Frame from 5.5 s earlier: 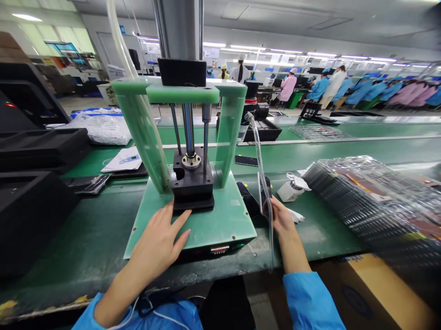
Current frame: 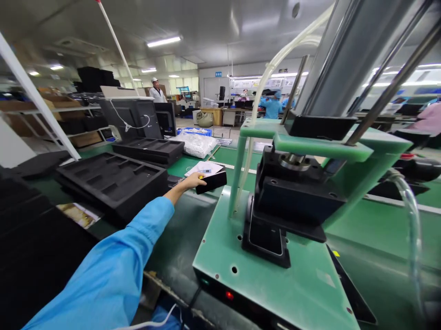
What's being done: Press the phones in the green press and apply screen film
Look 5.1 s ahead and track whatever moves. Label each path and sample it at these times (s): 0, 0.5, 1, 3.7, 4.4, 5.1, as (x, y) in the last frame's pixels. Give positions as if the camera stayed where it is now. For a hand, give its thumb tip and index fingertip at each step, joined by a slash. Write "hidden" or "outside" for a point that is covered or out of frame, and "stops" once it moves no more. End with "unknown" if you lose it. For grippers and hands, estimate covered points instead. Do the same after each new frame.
black phone with silver rim: (265, 235) (265, 235) (267, 232) (136, 181) (131, 186) (131, 186)
black phone with yellow film tab: (212, 182) (191, 227) (192, 228) (192, 228) (194, 222) (196, 219)
left hand: (212, 177)/(211, 175) (197, 208)/(193, 208) (275, 274)/(262, 235) (141, 189)/(137, 181) (201, 235)/(195, 216) (199, 233)/(194, 212)

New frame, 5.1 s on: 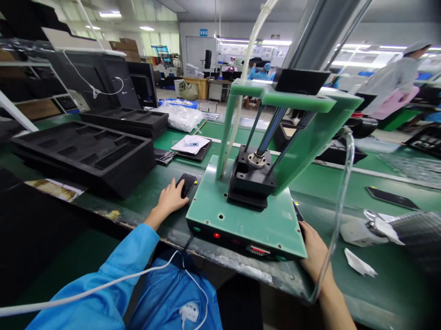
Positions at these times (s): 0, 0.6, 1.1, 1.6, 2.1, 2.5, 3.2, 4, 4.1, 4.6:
black phone with yellow film tab: (186, 186) (181, 189) (183, 191) (260, 204) (312, 213) stops
black phone with yellow film tab: (391, 198) (391, 198) (391, 198) (391, 198) (391, 198) (391, 198) (391, 198) (332, 170) (331, 170) (328, 171)
left hand: (189, 197)/(184, 181) (183, 191)/(176, 179) (187, 200)/(188, 188) (236, 244)/(234, 244) (177, 207)/(176, 213) (180, 210)/(178, 214) (181, 211)/(178, 214) unknown
right hand: (298, 237)/(297, 222) (292, 236)/(293, 222) (362, 286)/(365, 262) unknown

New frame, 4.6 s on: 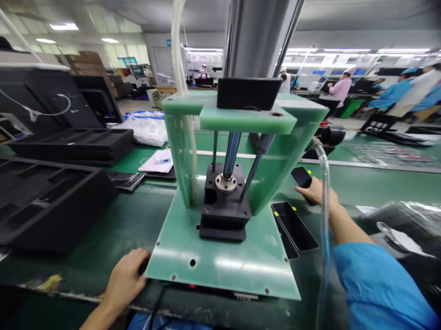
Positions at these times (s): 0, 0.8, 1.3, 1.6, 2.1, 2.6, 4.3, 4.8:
black phone with yellow film tab: (285, 235) (285, 235) (285, 235) (285, 235) (277, 221) (293, 219) hidden (291, 219)
black phone with yellow film tab: (303, 181) (322, 229) stops
left hand: (146, 266)/(150, 264) (150, 267)/(149, 267) (150, 267)/(148, 267) (150, 267)/(150, 267) (150, 268)/(150, 266) (150, 267)/(151, 267) (212, 274)/(217, 238) unknown
right hand: (294, 188)/(308, 185) (276, 245)/(272, 226) (278, 234)/(276, 219) (276, 230)/(277, 219) (270, 226)/(276, 220) (295, 216)/(297, 211) unknown

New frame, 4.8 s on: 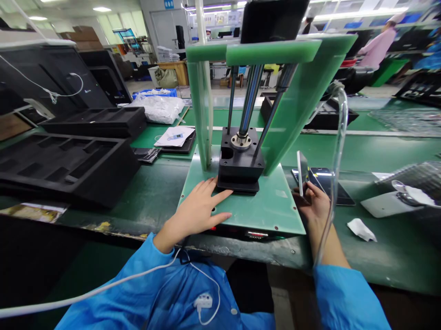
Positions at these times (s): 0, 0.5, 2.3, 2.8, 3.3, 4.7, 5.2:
black phone with yellow film tab: hidden hidden hidden (238, 188) hidden (137, 196) (222, 205)
black phone with yellow film tab: (302, 174) (303, 173) (310, 173) (303, 191) (291, 221) (234, 173) hidden
right hand: (305, 181)/(305, 187) (305, 183)/(309, 185) (312, 181)/(318, 180) unknown

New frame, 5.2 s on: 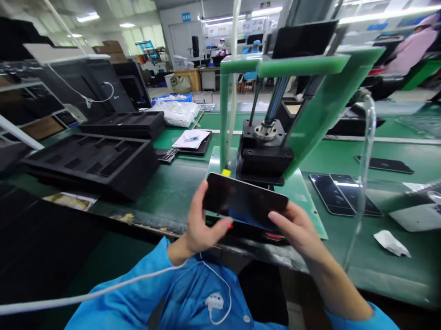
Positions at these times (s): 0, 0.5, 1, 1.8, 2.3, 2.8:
black phone with yellow film tab: (245, 202) (257, 206) (257, 203) (262, 206) (266, 205) (261, 200)
left hand: (231, 224)/(210, 180) (224, 199)/(232, 199) (221, 199)/(229, 206) (242, 193)/(243, 192) (242, 189)/(240, 189) (237, 186)/(240, 186)
right hand: (266, 210)/(260, 202) (274, 210)/(276, 210) (279, 209)/(276, 208) (285, 202)/(280, 198) (290, 202)/(283, 196) (290, 203)/(281, 198)

